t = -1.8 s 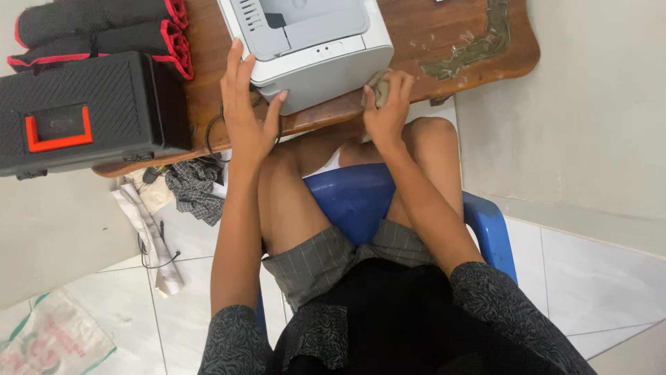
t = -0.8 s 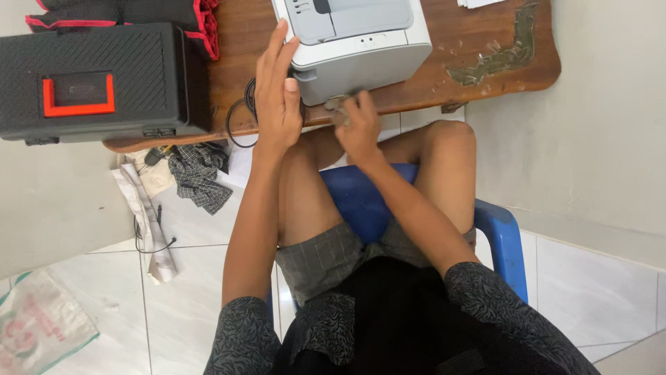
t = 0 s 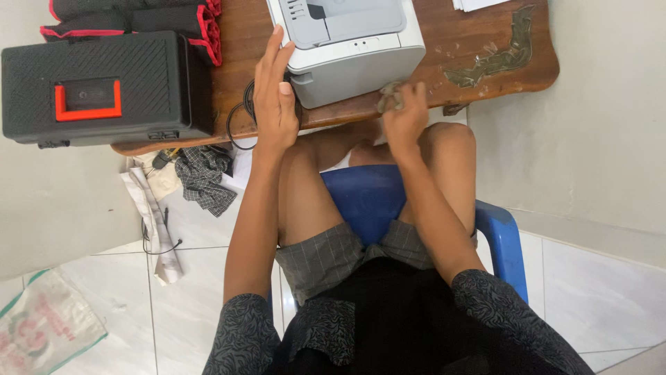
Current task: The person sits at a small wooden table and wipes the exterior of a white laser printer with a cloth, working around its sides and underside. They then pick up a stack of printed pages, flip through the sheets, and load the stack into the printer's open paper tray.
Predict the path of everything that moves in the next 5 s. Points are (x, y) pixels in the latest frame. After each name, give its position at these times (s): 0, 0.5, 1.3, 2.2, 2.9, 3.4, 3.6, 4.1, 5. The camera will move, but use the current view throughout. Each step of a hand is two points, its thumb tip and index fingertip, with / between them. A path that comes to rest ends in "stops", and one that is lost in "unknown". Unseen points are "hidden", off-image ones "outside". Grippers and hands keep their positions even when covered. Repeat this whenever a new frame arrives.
khaki cleaning cloth: (390, 99) (306, 115) (308, 117) (318, 101) (390, 68) (387, 70) (385, 71) (385, 75) (357, 81)
left hand: (282, 80)/(291, 42) (278, 82)/(290, 42) (269, 80)/(293, 43) (282, 74)/(291, 41) (294, 81)/(288, 73) (297, 84)/(288, 83) (296, 84)/(286, 80) (298, 85)/(286, 86) (289, 84)/(285, 76)
right hand: (394, 103)/(401, 86) (302, 118)/(308, 110) (303, 114)/(306, 104) (319, 99)/(324, 92) (386, 69)/(390, 34) (383, 72)/(387, 40) (383, 74)/(387, 41) (382, 74)/(387, 44) (359, 78)/(358, 60)

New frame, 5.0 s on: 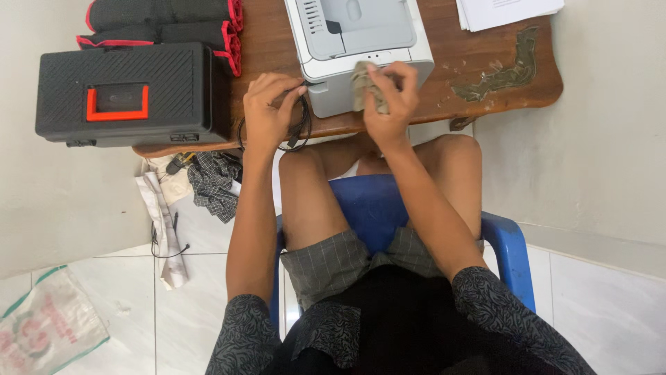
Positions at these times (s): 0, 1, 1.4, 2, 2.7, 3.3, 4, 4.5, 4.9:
white laser printer: (359, 47) (359, 47) (359, 47) (359, 47) outside outside outside outside outside
khaki cleaning cloth: (367, 87) (403, 91) (408, 106) (441, 81) (452, 70) stops
left hand: (303, 89)/(300, 82) (321, 87)/(311, 56) (319, 86)/(310, 56) (323, 88)/(313, 58) (307, 46)/(288, 25) (276, 10)/outside (357, 22)/(286, 1) outside (326, 7)/outside
right hand: (369, 86)/(369, 69) (407, 88)/(407, 82) (414, 107)/(413, 98) (435, 81)/(449, 73) (384, 31)/(376, 21) (362, 43)/(362, 28) outside outside (442, 74)/(470, 47)

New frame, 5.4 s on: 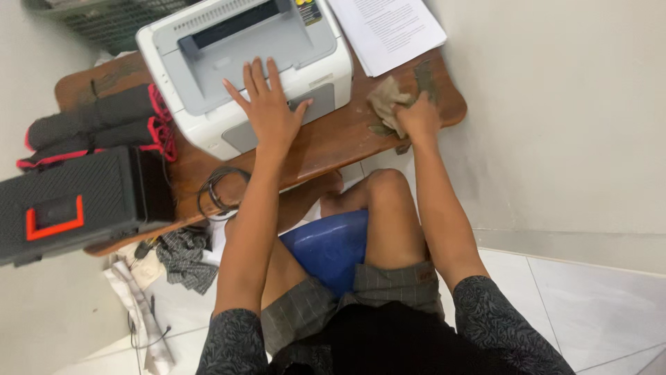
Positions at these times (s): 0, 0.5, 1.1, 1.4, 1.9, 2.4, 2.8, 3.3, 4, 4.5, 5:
khaki cleaning cloth: (388, 103) (408, 96) stops
stack of printed pages: (387, 25) (387, 25) (388, 12) (386, 12) (386, 1) (320, 69) (293, 118) (295, 99) (292, 102) (284, 103) (282, 102)
left hand: (310, 104)/(269, 63) (308, 81)/(271, 59) (309, 84)/(274, 64) (310, 84)/(274, 63) (308, 81)/(272, 58) (260, 121)/(241, 87) (270, 135)/(259, 120) (277, 126)/(268, 126) (279, 126)/(270, 118) (257, 141)/(258, 132) (242, 142)/(246, 134)
right hand: (401, 109)/(420, 89) (399, 80)/(401, 68) (435, 35)/(443, 44) (433, 38)/(444, 33) (431, 19)/(431, 14) (398, 124)/(414, 93) (345, 125)/(350, 103) (340, 106)/(339, 99) (334, 112)/(335, 97) (334, 114)/(331, 104) (352, 105)/(346, 101)

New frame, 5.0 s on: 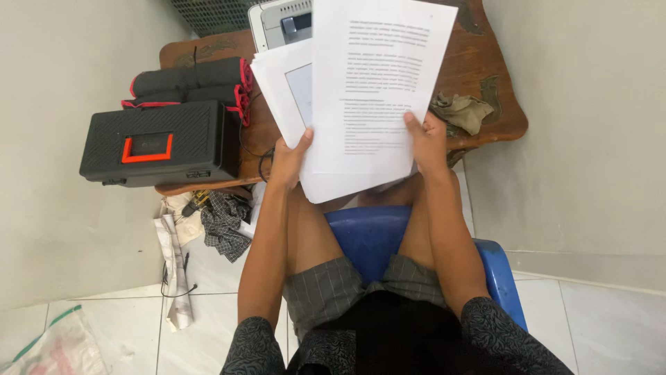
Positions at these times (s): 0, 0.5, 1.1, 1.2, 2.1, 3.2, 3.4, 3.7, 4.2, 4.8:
stack of printed pages: (354, 99) (313, 109) (326, 115) (328, 112) (351, 104) (351, 106) (356, 107) (355, 107) (341, 110) (359, 106)
left hand: (310, 130)/(311, 127) (287, 132)/(290, 122) (293, 124)/(298, 120) (296, 124)/(301, 121) (339, 127)/(327, 116) (324, 139)/(323, 137) (313, 131)/(320, 137) (300, 127)/(318, 141) (295, 123)/(316, 134) (307, 126)/(321, 134)
right hand: (408, 116)/(403, 112) (466, 105)/(463, 103) (404, 113)/(389, 112) (393, 127)/(390, 107) (390, 111)/(400, 95) (393, 123)/(400, 119) (393, 122)/(394, 118) (393, 124)/(394, 115) (384, 129)/(389, 119) (399, 127)/(404, 114)

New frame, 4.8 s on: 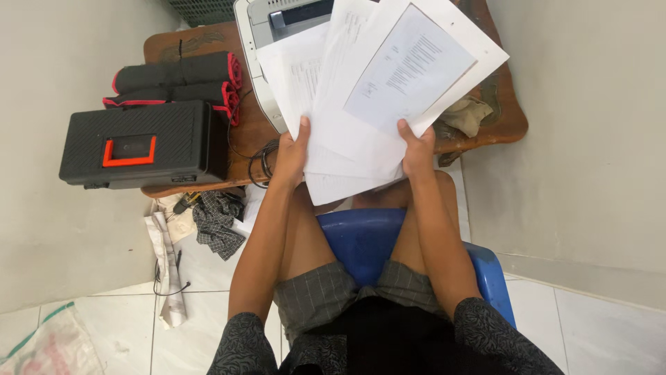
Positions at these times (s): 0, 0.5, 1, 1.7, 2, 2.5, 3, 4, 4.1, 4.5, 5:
stack of printed pages: (359, 99) (280, 90) (327, 115) (348, 105) (357, 90) (352, 106) (348, 89) (359, 94) (358, 99) (354, 106) (375, 106)
left hand: (305, 119)/(320, 127) (254, 116)/(268, 115) (292, 111)/(294, 101) (298, 115)/(303, 114) (310, 113)/(285, 96) (327, 120)/(317, 114) (323, 114)/(308, 102) (314, 109)/(306, 99) (318, 111)/(305, 98) (324, 111)/(297, 97) (363, 105)/(364, 74)
right hand: (400, 121)/(405, 107) (443, 113)/(459, 104) (381, 141)/(382, 129) (380, 134)/(385, 122) (394, 110)/(398, 103) (376, 117)/(389, 102) (384, 114)/(392, 97) (392, 113)/(399, 98) (388, 116)/(396, 101) (384, 118)/(391, 105) (389, 118)/(397, 103)

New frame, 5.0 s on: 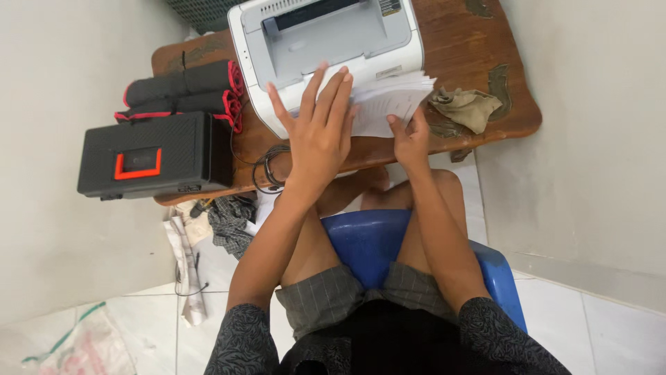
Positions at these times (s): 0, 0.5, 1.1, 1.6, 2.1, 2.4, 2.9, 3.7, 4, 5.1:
stack of printed pages: (369, 106) (364, 109) (351, 105) (348, 111) (350, 119) (343, 110) (350, 108) (353, 112) (351, 114) (354, 121)
left hand: (351, 108)/(346, 78) (372, 105)/(375, 96) (379, 171)/(370, 106) (369, 119)/(355, 67) (361, 114)/(326, 68) (308, 138)/(252, 95) (326, 112)/(300, 96) (288, 78)/(296, 80) (285, 80)/(291, 78) (330, 137)/(324, 135)
right hand: (389, 116)/(397, 100) (386, 116)/(391, 104) (388, 120)/(389, 110) (383, 120)/(384, 106) (385, 118)/(388, 106) (384, 120)/(386, 110) (390, 116)/(396, 99) (413, 81)/(405, 81) (416, 76)/(403, 89) (380, 130)/(382, 124)

